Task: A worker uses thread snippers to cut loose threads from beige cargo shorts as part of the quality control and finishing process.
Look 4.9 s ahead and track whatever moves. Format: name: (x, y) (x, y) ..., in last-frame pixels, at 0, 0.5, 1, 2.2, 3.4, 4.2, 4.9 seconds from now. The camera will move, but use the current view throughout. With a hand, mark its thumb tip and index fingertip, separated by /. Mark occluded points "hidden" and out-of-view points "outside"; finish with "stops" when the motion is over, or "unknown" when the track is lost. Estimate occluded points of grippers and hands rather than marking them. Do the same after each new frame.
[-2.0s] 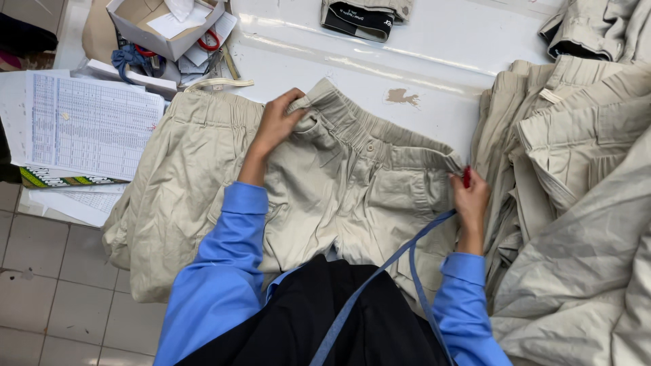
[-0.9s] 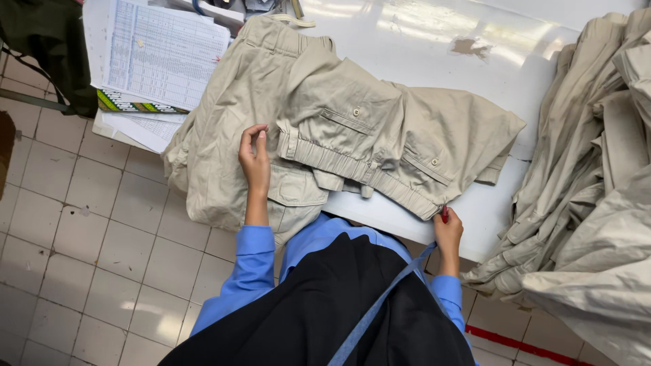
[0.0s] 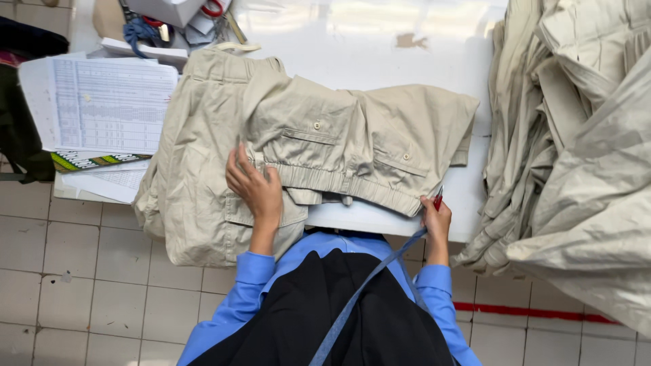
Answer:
beige cargo shorts: (356, 140) (359, 144) (360, 143) (384, 141) (366, 142) (367, 144) (375, 137)
red thread snippers: (437, 200) (431, 175) (395, 177) (412, 100) (421, 146) (397, 161) (420, 151)
left hand: (269, 176)/(244, 149) (290, 135)/(266, 123) (302, 150)/(278, 122) (378, 153)/(379, 146) (266, 150)/(256, 147) (388, 166)/(368, 150) (392, 168)/(389, 154)
right hand: (423, 204)/(425, 209) (424, 178)/(430, 169) (386, 182)/(385, 176) (394, 134)/(391, 119) (412, 152)/(416, 152) (399, 171)/(402, 166) (417, 156)/(418, 159)

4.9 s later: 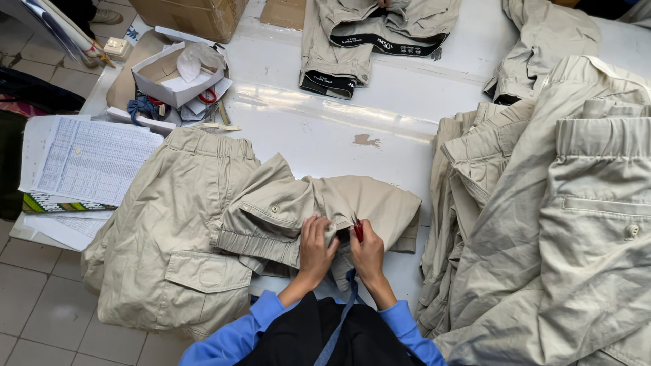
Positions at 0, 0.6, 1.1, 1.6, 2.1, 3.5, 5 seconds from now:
red thread snippers: (358, 231) (357, 233) (352, 233) (355, 236) (407, 224) (381, 235) (334, 196)
left hand: (334, 243)/(330, 230) (331, 238)/(324, 224) (325, 241)/(330, 237) (306, 232)/(312, 227) (251, 260)/(261, 228) (257, 242)/(257, 216) (254, 207)/(254, 195)
right hand: (355, 235)/(357, 237) (353, 240)/(354, 246) (346, 241)/(350, 238) (353, 250)/(358, 242) (402, 235)/(405, 230) (380, 236)/(380, 238) (329, 200)/(332, 177)

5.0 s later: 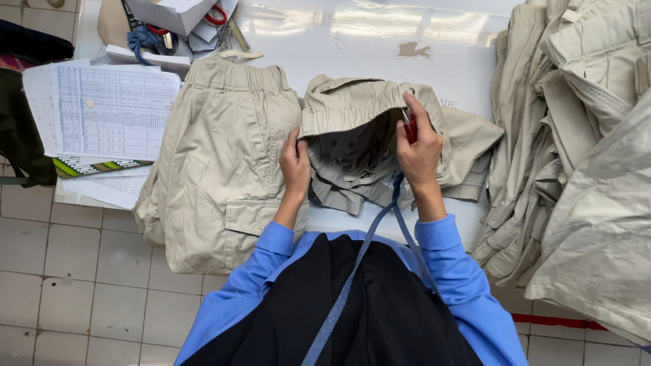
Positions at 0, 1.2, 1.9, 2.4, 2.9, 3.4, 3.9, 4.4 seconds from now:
beige cargo shorts: (387, 137) (396, 143) (397, 141) (397, 141) (384, 153) (366, 159) (373, 176) (387, 171)
red thread snippers: (409, 125) (389, 170) (389, 164) (421, 165) (436, 135) (462, 149) (459, 159) (448, 173)
left hand: (304, 149)/(300, 134) (338, 172)/(332, 175) (356, 166)/(363, 158) (348, 164)/(353, 160) (305, 182)/(310, 180) (267, 159)/(271, 159) (392, 166)/(392, 158) (385, 126)/(377, 135)
right hand: (401, 131)/(407, 101) (374, 175)/(368, 169) (377, 165)/(372, 169) (402, 160)/(420, 143) (431, 147)/(422, 128) (437, 164)/(439, 163) (436, 178)/(436, 176) (427, 179)/(443, 171)

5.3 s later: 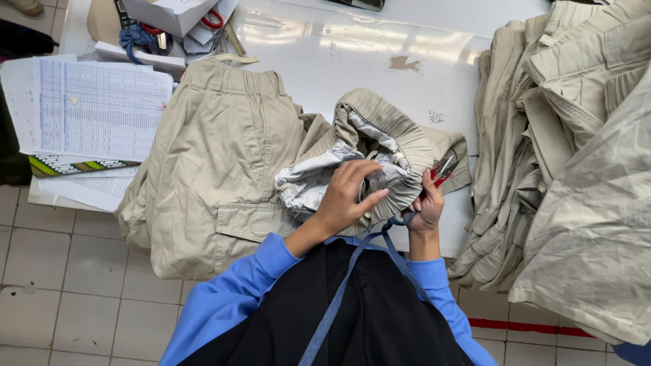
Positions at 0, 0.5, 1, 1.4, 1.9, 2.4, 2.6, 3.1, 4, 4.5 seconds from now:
beige cargo shorts: (371, 158) (373, 155) (371, 152) (370, 153) (372, 159) (385, 163) (380, 162) (383, 162) (389, 124) (395, 128)
red thread snippers: (439, 173) (435, 177) (430, 180) (411, 190) (466, 176) (479, 185) (431, 198) (543, 172) (382, 165) (385, 170)
left hand: (386, 198)/(383, 171) (402, 202)/(389, 198) (395, 186)/(380, 184) (385, 185)/(375, 185) (283, 172)/(292, 175) (306, 184)/(316, 185) (316, 178)/(322, 177) (251, 128)/(247, 131) (328, 152)/(319, 146) (343, 174)/(338, 159)
right hand: (429, 179)/(425, 171) (423, 171)/(420, 169) (417, 175)/(412, 182) (392, 193)/(397, 194) (449, 175)/(444, 187) (466, 186)/(460, 210) (436, 184)/(423, 197) (521, 173)/(529, 186) (370, 172)/(365, 168) (376, 169)/(380, 158)

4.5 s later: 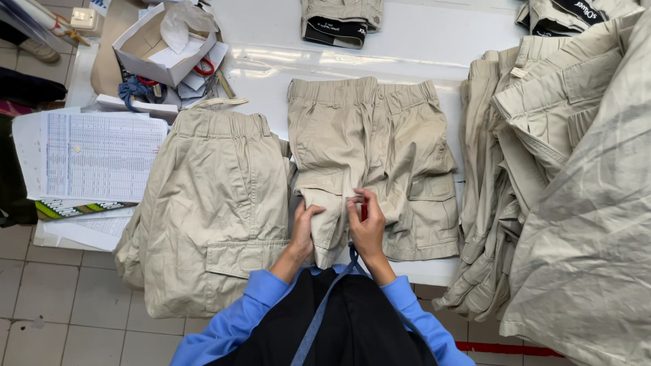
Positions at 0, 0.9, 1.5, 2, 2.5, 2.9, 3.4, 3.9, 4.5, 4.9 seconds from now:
beige cargo shorts: (371, 168) (376, 176) (378, 182) (388, 185) (386, 186) (382, 182) (379, 182) (376, 176) stops
red thread snippers: (363, 209) (390, 202) (363, 218) (412, 205) (409, 220) (409, 209) (405, 211) (398, 215) (396, 219) (392, 218)
left hand: (324, 213)/(320, 198) (327, 223)/(330, 229) (349, 208)/(352, 211) (309, 205)/(321, 219) (326, 219)/(319, 226) (318, 212)/(317, 215) (314, 208)/(312, 212) (324, 214)/(316, 204) (340, 220)/(346, 213) (340, 211)/(343, 208)
right hand: (355, 209)/(359, 198) (373, 206)/(376, 210) (351, 226)/(362, 233) (398, 207)/(403, 212) (398, 223)/(413, 235) (399, 213)/(401, 217) (393, 210)/(396, 218) (386, 224)/(392, 230) stops

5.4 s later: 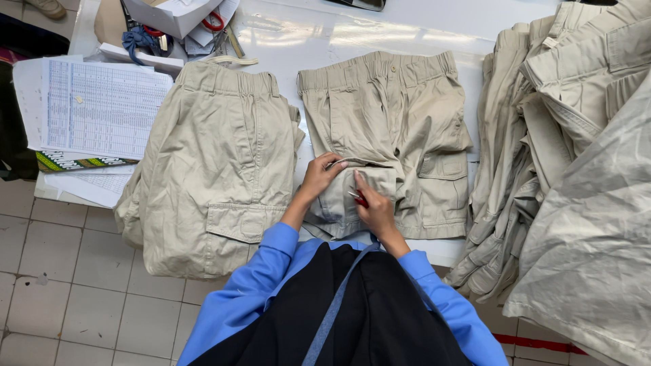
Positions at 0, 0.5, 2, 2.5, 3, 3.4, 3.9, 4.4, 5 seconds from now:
red thread snippers: (359, 198) (345, 200) (394, 144) (393, 164) (393, 165) (394, 167) (379, 171) (367, 173) (366, 172)
left hand: (348, 168)/(349, 167) (338, 121)/(340, 123) (331, 191)/(331, 173) (333, 191)/(329, 167) (325, 181)/(320, 158) (345, 131)/(337, 121) (352, 151)/(351, 161) (352, 150)/(354, 158) (347, 150)/(350, 159)
right hand: (358, 201)/(356, 179) (346, 209)/(344, 187) (388, 149)/(388, 136) (390, 169)/(387, 159) (391, 171)/(388, 162) (391, 171)/(392, 161) (368, 171)/(378, 156) (354, 174)/(363, 160) (354, 174)/(363, 160)

